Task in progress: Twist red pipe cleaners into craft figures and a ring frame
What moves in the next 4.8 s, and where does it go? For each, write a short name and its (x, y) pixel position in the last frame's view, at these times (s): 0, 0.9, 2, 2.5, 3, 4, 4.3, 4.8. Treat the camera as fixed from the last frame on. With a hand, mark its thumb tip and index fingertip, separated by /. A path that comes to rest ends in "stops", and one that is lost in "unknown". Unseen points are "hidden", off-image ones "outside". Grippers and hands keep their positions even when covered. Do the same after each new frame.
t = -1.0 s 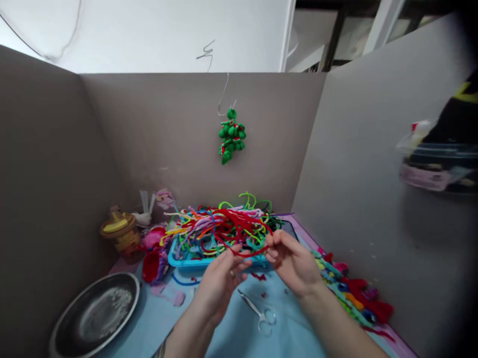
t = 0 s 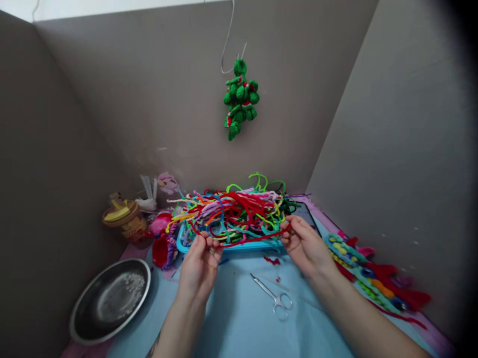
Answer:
red pipe cleaner: (245, 242) (222, 252) (228, 271) (249, 285) (259, 251) (249, 233) (226, 270) (236, 290)
left hand: (204, 235)/(205, 235) (182, 233)/(184, 229) (175, 246)/(178, 245) (212, 260)/(212, 258) (199, 246)/(202, 249) (186, 231)/(186, 230) (181, 232)/(182, 227) (195, 247)/(196, 251)
right hand: (290, 220)/(289, 220) (292, 229)/(301, 217) (260, 260)/(250, 256) (258, 277)/(251, 288) (291, 229)/(289, 234) (319, 217)/(316, 217) (312, 217)/(309, 220) (250, 264)/(244, 266)

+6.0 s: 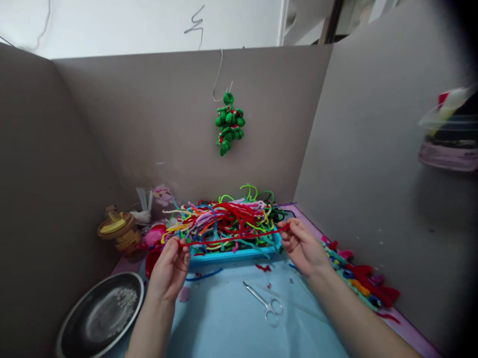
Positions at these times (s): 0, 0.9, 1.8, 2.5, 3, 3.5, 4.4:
red pipe cleaner: (235, 239) (226, 237) (244, 306) (256, 325) (246, 306) (246, 311) (250, 320)
left hand: (179, 241)/(178, 239) (168, 238)/(166, 242) (233, 264)/(233, 253) (252, 286)/(243, 265) (245, 276)/(247, 272) (245, 267)/(245, 271) (246, 269)/(241, 273)
right hand: (289, 223)/(290, 223) (284, 230)/(289, 229) (253, 266)/(248, 260) (249, 263)/(250, 266) (251, 267)/(252, 271) (248, 267)/(245, 251) (244, 271)/(249, 272)

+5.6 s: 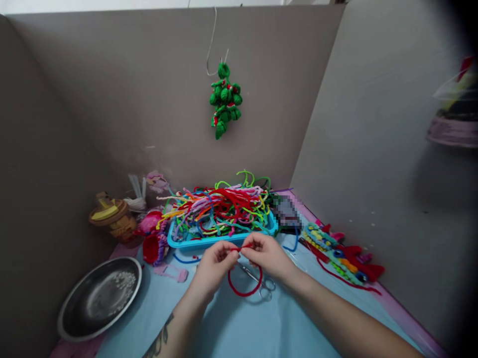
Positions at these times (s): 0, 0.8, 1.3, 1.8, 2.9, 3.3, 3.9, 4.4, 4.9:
red pipe cleaner: (245, 295) (246, 290) (244, 286) (246, 294) (244, 292) (242, 292) (246, 296) (249, 305) (245, 294)
left hand: (239, 253)/(237, 252) (239, 250)/(236, 255) (240, 253)/(239, 254) (241, 254)/(239, 254) (237, 254)/(236, 244) (237, 251)/(234, 264) (241, 260)/(243, 254) (246, 262)/(245, 270) (241, 258)/(244, 254)

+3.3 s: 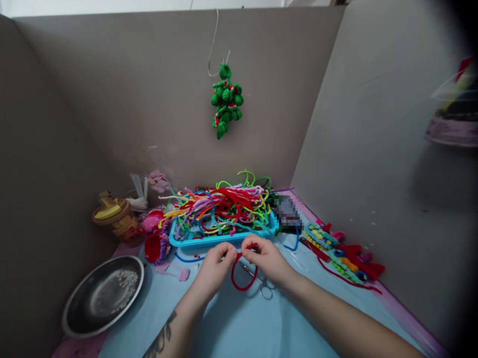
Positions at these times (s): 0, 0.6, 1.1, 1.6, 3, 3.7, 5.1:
red pipe cleaner: (243, 289) (247, 294) (250, 302) (246, 292) (252, 296) (250, 293) (243, 292)
left hand: (239, 249)/(235, 262) (243, 259)/(244, 253) (247, 260)/(247, 268) (242, 256)/(246, 252) (248, 257)/(244, 266) (244, 256)/(242, 262) (238, 254)/(238, 253)

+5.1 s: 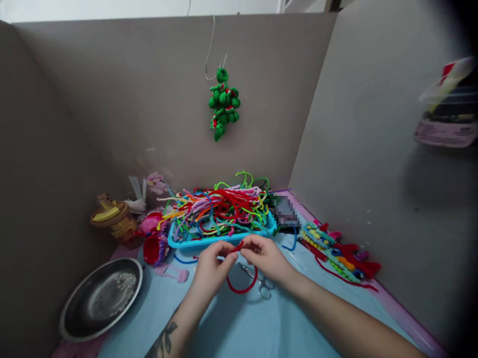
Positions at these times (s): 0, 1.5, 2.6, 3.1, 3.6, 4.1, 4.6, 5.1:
red pipe cleaner: (241, 292) (251, 288) (248, 280) (238, 279) (237, 278) (241, 247) (247, 298) outside
left hand: (237, 254)/(236, 253) (237, 258)/(242, 259) (241, 256)/(240, 258) (235, 253)/(237, 257) (236, 253)/(240, 257) (238, 257)/(242, 261) (238, 256)/(238, 261) outside
right hand: (240, 252)/(241, 250) (242, 246)/(243, 247) (244, 253)/(238, 254) (238, 249)/(246, 261) (240, 247)/(239, 251) (239, 251)/(243, 254) (243, 251)/(242, 256) outside

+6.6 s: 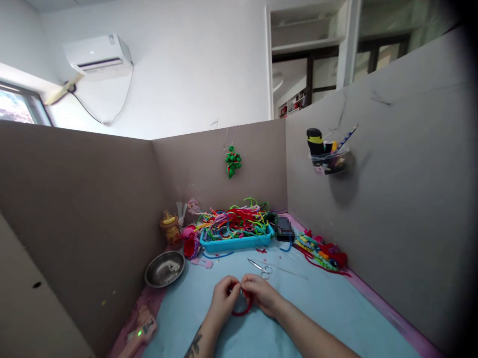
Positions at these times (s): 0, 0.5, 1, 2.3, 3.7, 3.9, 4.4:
right hand: (242, 286)/(244, 288) (243, 283)/(245, 287) (242, 284)/(244, 285) (243, 285)/(243, 288) (241, 288)/(238, 289) (239, 287)/(233, 287) (239, 285)/(240, 289)

